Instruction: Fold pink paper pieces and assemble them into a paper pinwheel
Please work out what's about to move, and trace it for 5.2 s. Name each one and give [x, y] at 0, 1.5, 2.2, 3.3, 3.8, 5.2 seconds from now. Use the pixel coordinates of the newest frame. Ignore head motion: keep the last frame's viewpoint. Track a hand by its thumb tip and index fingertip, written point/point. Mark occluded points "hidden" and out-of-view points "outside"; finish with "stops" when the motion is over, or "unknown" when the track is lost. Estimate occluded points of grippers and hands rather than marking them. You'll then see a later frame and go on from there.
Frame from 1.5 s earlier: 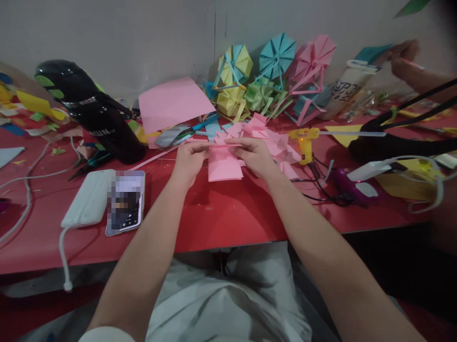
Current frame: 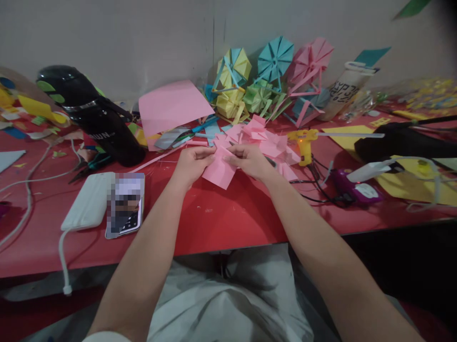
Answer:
left hand: [217, 157]/[218, 151] [221, 163]/[222, 159] [220, 164]/[221, 164] [220, 159]/[215, 162] [213, 155]/[214, 156] [223, 154]/[218, 152]
right hand: [222, 159]/[222, 159] [222, 156]/[223, 159] [221, 160]/[229, 164] [225, 154]/[230, 156] [227, 160]/[220, 153] [223, 150]/[228, 158]

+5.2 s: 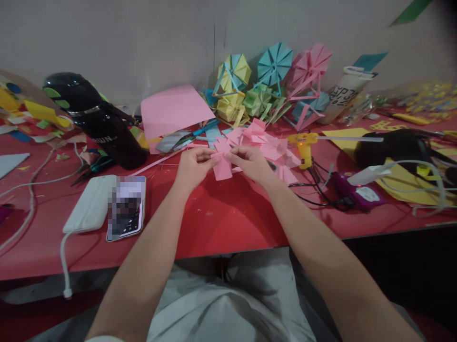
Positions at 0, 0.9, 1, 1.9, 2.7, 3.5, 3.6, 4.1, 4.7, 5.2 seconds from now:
left hand: [224, 158]/[219, 155] [222, 159]/[219, 161] [216, 155]/[214, 158] [210, 154]/[212, 151] [217, 158]/[212, 154] [220, 169]/[221, 160] [219, 169]/[221, 161] [213, 168]/[217, 162] [216, 168]/[221, 153] [218, 148]/[218, 158]
right hand: [224, 154]/[229, 162] [220, 162]/[226, 169] [219, 161]/[225, 169] [215, 175]/[212, 158] [218, 165]/[219, 154] [231, 152]/[233, 152] [231, 151]/[233, 154] [229, 153]/[235, 160] [228, 154]/[233, 161] [221, 161]/[228, 166]

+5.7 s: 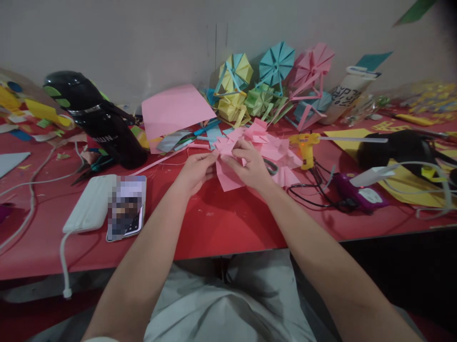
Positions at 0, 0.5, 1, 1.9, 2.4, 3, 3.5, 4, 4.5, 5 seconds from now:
folded pink paper piece: [226, 167] [225, 164] [225, 145] [223, 157] [222, 155] [226, 155] [226, 155] [225, 156] [215, 144] [212, 145]
left hand: [224, 150]/[222, 159] [220, 150]/[216, 163] [214, 144]/[218, 146] [223, 158]/[221, 152] [219, 166]/[221, 152] [221, 165]/[227, 156] [224, 172]/[228, 159] [221, 158]/[221, 159] [210, 149]/[207, 151] [204, 147]/[202, 147]
right hand: [222, 157]/[236, 167] [224, 155]/[229, 160] [230, 139]/[228, 158] [223, 164]/[219, 155] [220, 161]/[219, 155] [223, 156]/[222, 158] [224, 157]/[222, 158] [223, 157]/[219, 157] [215, 163]/[206, 157] [234, 142]/[229, 146]

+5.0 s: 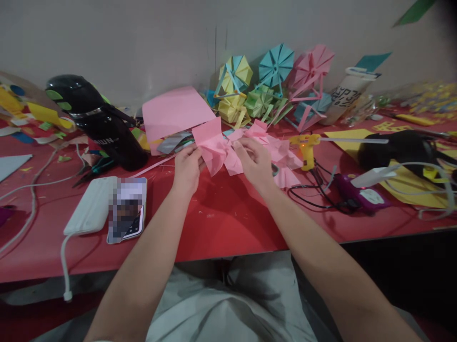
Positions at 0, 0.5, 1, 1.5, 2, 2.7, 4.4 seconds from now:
folded pink paper piece: [212, 146] [217, 148] [216, 149] [214, 147] [217, 156] [214, 151] [224, 165]
left hand: [204, 148]/[203, 148] [209, 148]/[208, 150] [208, 149]/[209, 150] [207, 149]/[208, 149] [216, 157]/[213, 153] [220, 165]/[209, 130] [217, 154]/[220, 156]
right hand: [234, 143]/[229, 147] [225, 150]/[230, 159] [225, 154]/[228, 162] [228, 150]/[231, 159] [229, 153]/[229, 157] [219, 157]/[230, 160] [223, 154]/[232, 164]

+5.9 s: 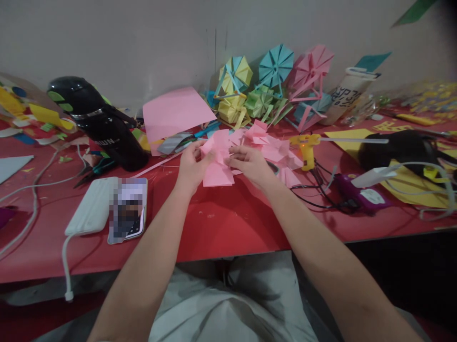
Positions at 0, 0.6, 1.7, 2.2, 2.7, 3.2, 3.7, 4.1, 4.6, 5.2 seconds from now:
folded pink paper piece: [218, 159] [222, 165] [222, 151] [227, 153] [228, 153] [227, 153] [225, 152] [220, 147] [216, 146] [214, 147]
left hand: [218, 150]/[210, 143] [221, 151]/[218, 149] [212, 151]/[213, 149] [229, 166]/[226, 157] [223, 170]/[230, 160] [224, 170]/[230, 162] [220, 156]/[219, 164] [218, 151]/[221, 158] [212, 147]/[205, 163] [208, 144]/[204, 158]
right hand: [224, 161]/[227, 154] [227, 152]/[232, 160] [221, 156]/[228, 171] [230, 155]/[228, 159] [227, 157]/[222, 157] [225, 158]/[219, 159] [224, 158]/[216, 159] [223, 160]/[213, 159] [232, 144]/[230, 142] [227, 154]/[234, 164]

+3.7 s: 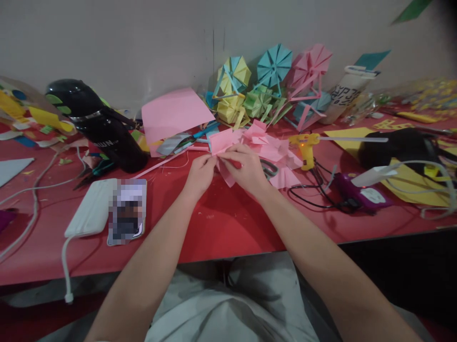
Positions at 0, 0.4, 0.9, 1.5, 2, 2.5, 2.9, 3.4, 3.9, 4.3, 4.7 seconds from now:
folded pink paper piece: [224, 152] [219, 148] [214, 147] [213, 147] [213, 150] [212, 151] [210, 149] [212, 148] [224, 157] [222, 162] [220, 166]
left hand: [219, 156]/[218, 165] [216, 151]/[220, 159] [210, 147]/[203, 163] [206, 145]/[203, 159] [205, 148]/[200, 162] [204, 146]/[201, 157] [217, 155]/[209, 147] [207, 148]/[206, 144] [217, 156]/[216, 153] [215, 154]/[212, 147] [218, 159]/[214, 155]
right hand: [222, 159]/[215, 159] [221, 161]/[212, 160] [231, 144]/[228, 142] [225, 155]/[233, 165] [223, 155]/[232, 165] [224, 159]/[230, 167] [223, 158]/[226, 167] [223, 157]/[228, 164] [239, 139]/[232, 146] [228, 156]/[230, 146] [223, 159]/[226, 156]

